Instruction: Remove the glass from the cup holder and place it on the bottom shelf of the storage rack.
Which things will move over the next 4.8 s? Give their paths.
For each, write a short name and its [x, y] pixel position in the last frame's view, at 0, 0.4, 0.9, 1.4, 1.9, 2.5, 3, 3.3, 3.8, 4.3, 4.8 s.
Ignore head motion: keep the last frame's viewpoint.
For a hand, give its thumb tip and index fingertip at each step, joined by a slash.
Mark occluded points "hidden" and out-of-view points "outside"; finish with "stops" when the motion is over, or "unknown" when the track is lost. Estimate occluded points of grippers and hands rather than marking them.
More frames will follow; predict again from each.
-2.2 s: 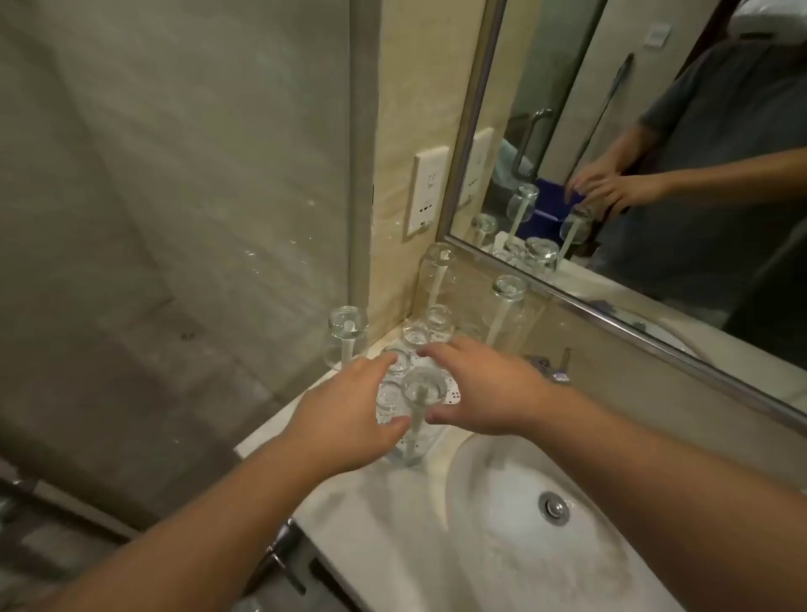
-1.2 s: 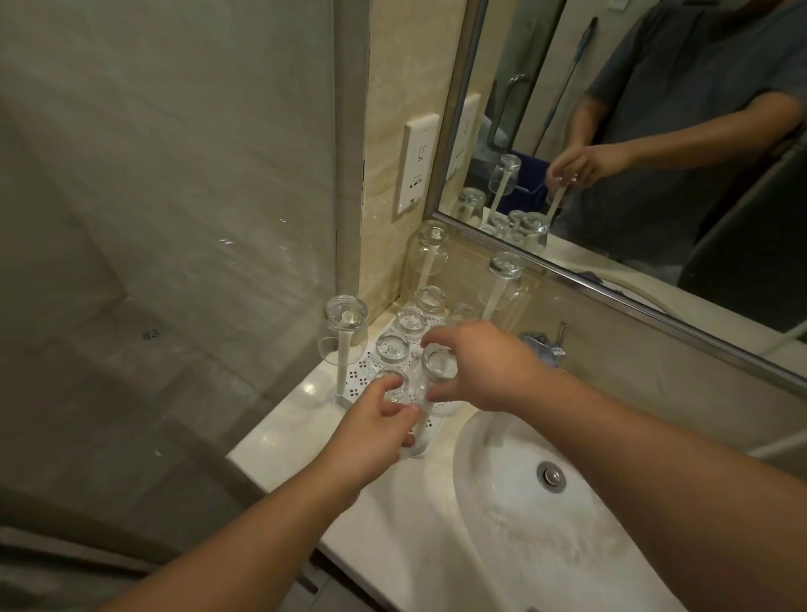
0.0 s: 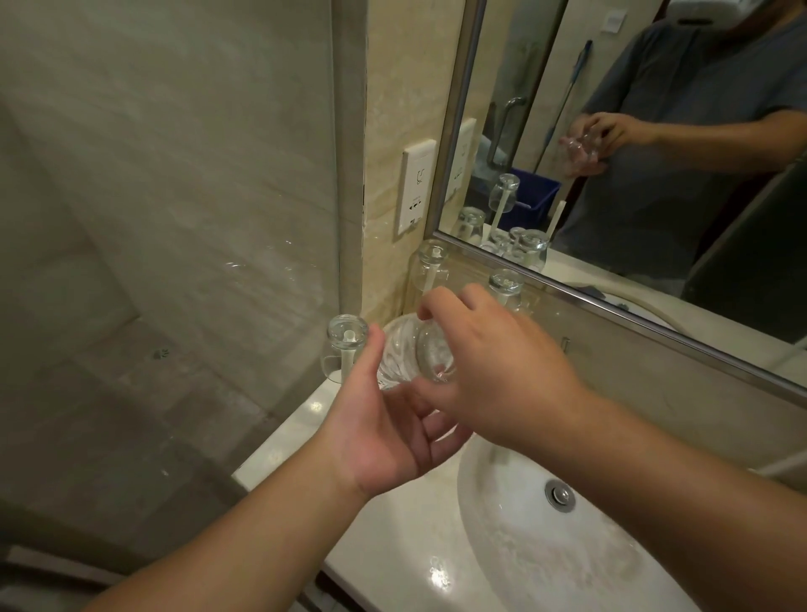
clear drinking glass: [414, 351] [432, 329] [474, 337] [598, 398] [759, 530] outside outside outside outside [803, 560] [787, 530]
left hand: [385, 315]/[461, 360] [429, 305]/[443, 314] [515, 360]/[462, 299] [650, 443]/[599, 365] outside/[780, 504] outside outside outside outside outside outside
right hand: [408, 375]/[422, 318] [419, 378]/[445, 293] [459, 376]/[504, 310] [582, 437]/[636, 377] [759, 575]/outside outside outside outside outside [806, 586]/outside [791, 554]/outside

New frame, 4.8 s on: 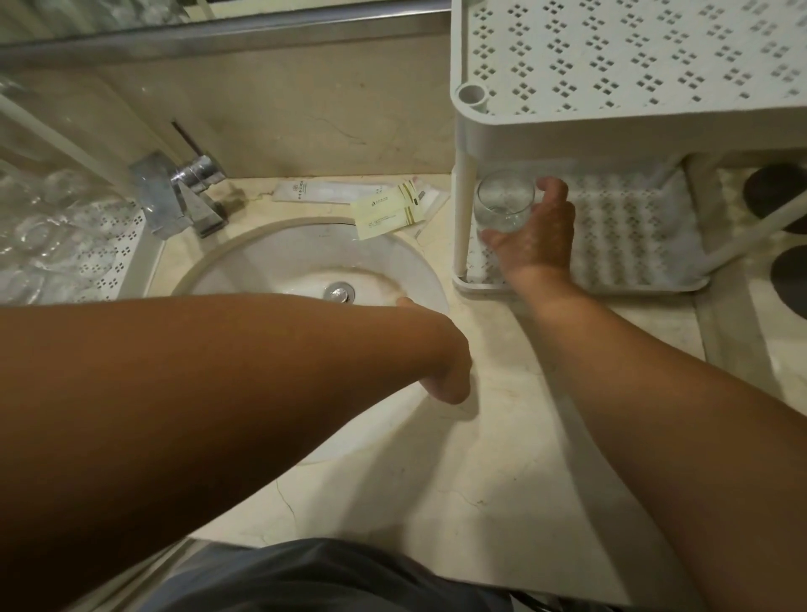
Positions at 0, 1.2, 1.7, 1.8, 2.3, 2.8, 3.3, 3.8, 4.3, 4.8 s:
clear drinking glass: [504, 204] [496, 183] [496, 179] [498, 179] [494, 182] [494, 182] [494, 182] hidden hidden hidden
left hand: [447, 371]/[459, 352] [452, 376]/[465, 356] [447, 376]/[465, 354] [447, 376]/[465, 355] [427, 394]/[464, 363] [277, 387]/[299, 321] outside outside outside outside
right hand: [485, 232]/[535, 183] [471, 232]/[488, 205] [468, 251]/[487, 205] [472, 237]/[484, 206] [495, 265]/[491, 245] [335, 310]/[320, 284] [26, 287]/outside outside outside outside

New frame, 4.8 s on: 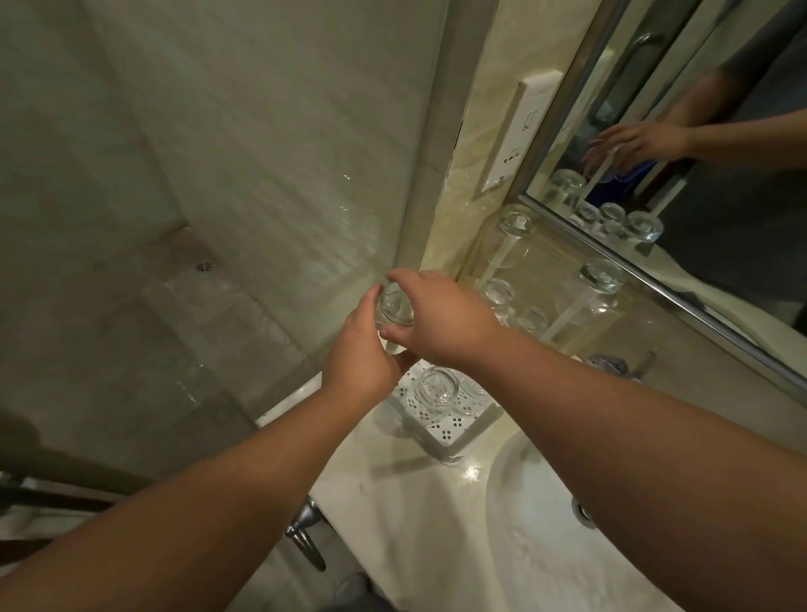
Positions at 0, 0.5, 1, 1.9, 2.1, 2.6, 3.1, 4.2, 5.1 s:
clear drinking glass: [395, 310] [411, 298] [443, 283] [460, 333] [482, 334] [504, 367] [641, 443] outside outside
left hand: [426, 351]/[382, 284] [433, 347]/[381, 273] [380, 295]/[409, 325] [423, 282]/[482, 309] [467, 290]/[495, 305] [553, 415]/[501, 319] [716, 534]/[655, 392] outside outside
right hand: [377, 327]/[387, 272] [389, 312]/[400, 257] [425, 288]/[453, 222] [443, 371]/[478, 281] [456, 377]/[502, 290] [465, 420]/[530, 338] [571, 477]/[654, 409] outside outside

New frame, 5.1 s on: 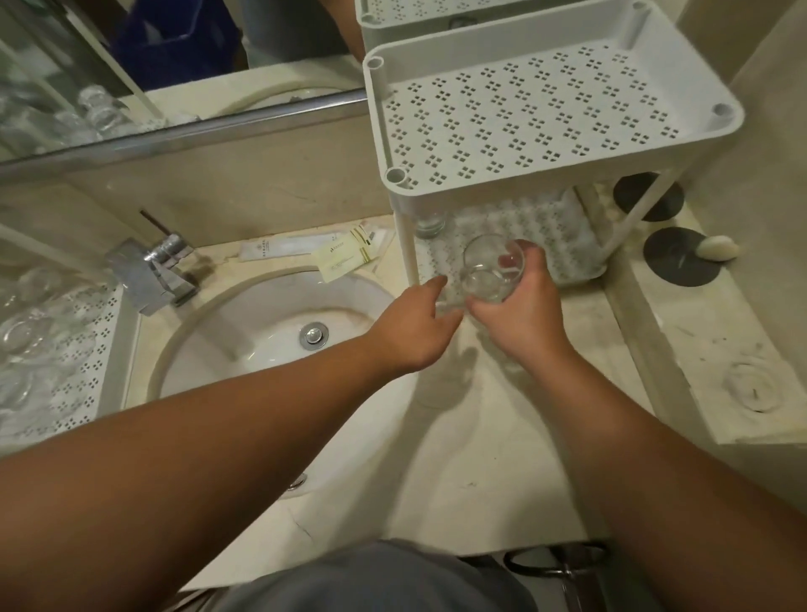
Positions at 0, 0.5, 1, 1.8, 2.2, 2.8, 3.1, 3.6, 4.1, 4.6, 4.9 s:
clear drinking glass: [490, 269] [477, 244] [475, 246] [480, 225] [476, 226] [473, 219] stops
left hand: [459, 304]/[442, 273] [437, 346]/[438, 295] [407, 326]/[431, 297] [411, 324]/[432, 296] [412, 324]/[433, 296] [416, 329]/[430, 303] [417, 327]/[429, 304] [425, 336]/[439, 312] [370, 360]/[371, 284] [166, 385]/[151, 295] [15, 375]/outside
right hand: [461, 294]/[507, 245] [455, 268]/[493, 229] [463, 271]/[493, 231] [465, 244]/[508, 218] [474, 251]/[481, 235] [465, 259]/[467, 227] [461, 263]/[453, 237] [472, 272]/[468, 260] [352, 358]/[337, 357] [154, 400]/[131, 390] [23, 382]/[5, 370]

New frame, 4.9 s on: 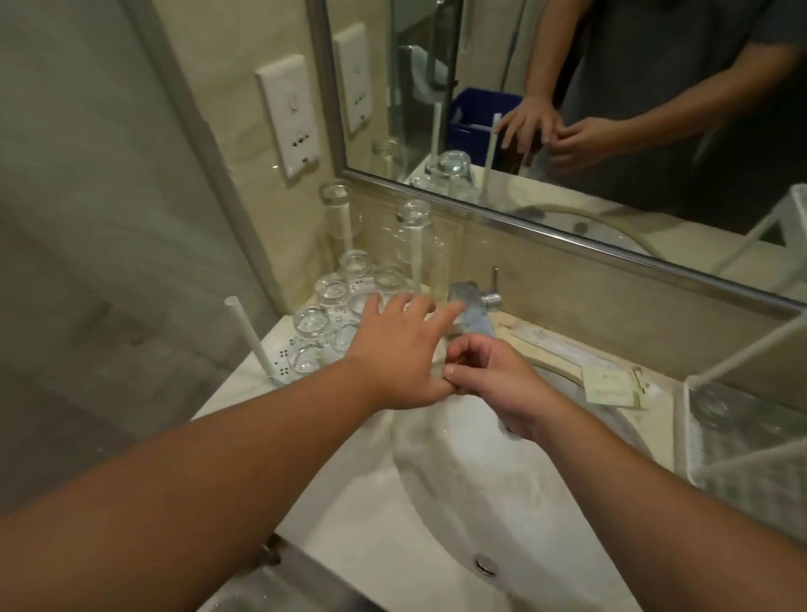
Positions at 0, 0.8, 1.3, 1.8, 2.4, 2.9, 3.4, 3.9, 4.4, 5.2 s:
tall clear drinking glass: [415, 237] [415, 237] [408, 229] [407, 208] [377, 268] [391, 296] [401, 305] [478, 352] [664, 460] outside
left hand: [459, 374]/[457, 301] [383, 252]/[375, 214] [377, 244]/[376, 212] [367, 215]/[373, 208] [354, 235]/[431, 289] [378, 251]/[416, 296] [410, 294]/[394, 259] [499, 390]/[487, 309] [720, 518]/[688, 419] outside
right hand: [443, 376]/[447, 363] [390, 237]/[402, 185] [391, 225]/[403, 195] [388, 205]/[396, 163] [363, 285]/[353, 232] [383, 338]/[378, 286] [377, 329]/[425, 269] [461, 392]/[506, 321] [641, 496]/[692, 434] outside

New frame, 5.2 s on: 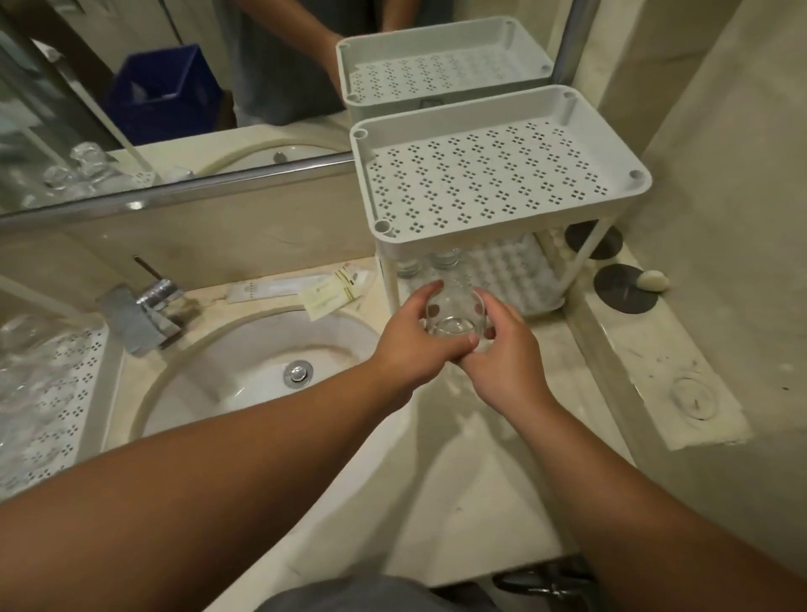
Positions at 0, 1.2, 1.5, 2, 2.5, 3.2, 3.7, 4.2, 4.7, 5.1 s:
tall clear drinking glass: [454, 315] [490, 263] [492, 259] [485, 261] [479, 262] [480, 252] [480, 252] [480, 252] hidden hidden
left hand: [476, 338]/[441, 278] [496, 277]/[476, 271] [502, 272]/[477, 261] [498, 273]/[473, 251] [496, 275]/[471, 251] [487, 290]/[467, 268] [357, 342]/[353, 302] [125, 381]/[118, 320] outside outside
right hand: [449, 347]/[474, 285] [485, 278]/[517, 256] [492, 279]/[497, 278] [482, 279]/[488, 266] [464, 291]/[481, 252] [488, 292]/[476, 263] [417, 350]/[389, 322] [210, 373]/[163, 349] [17, 373]/outside outside

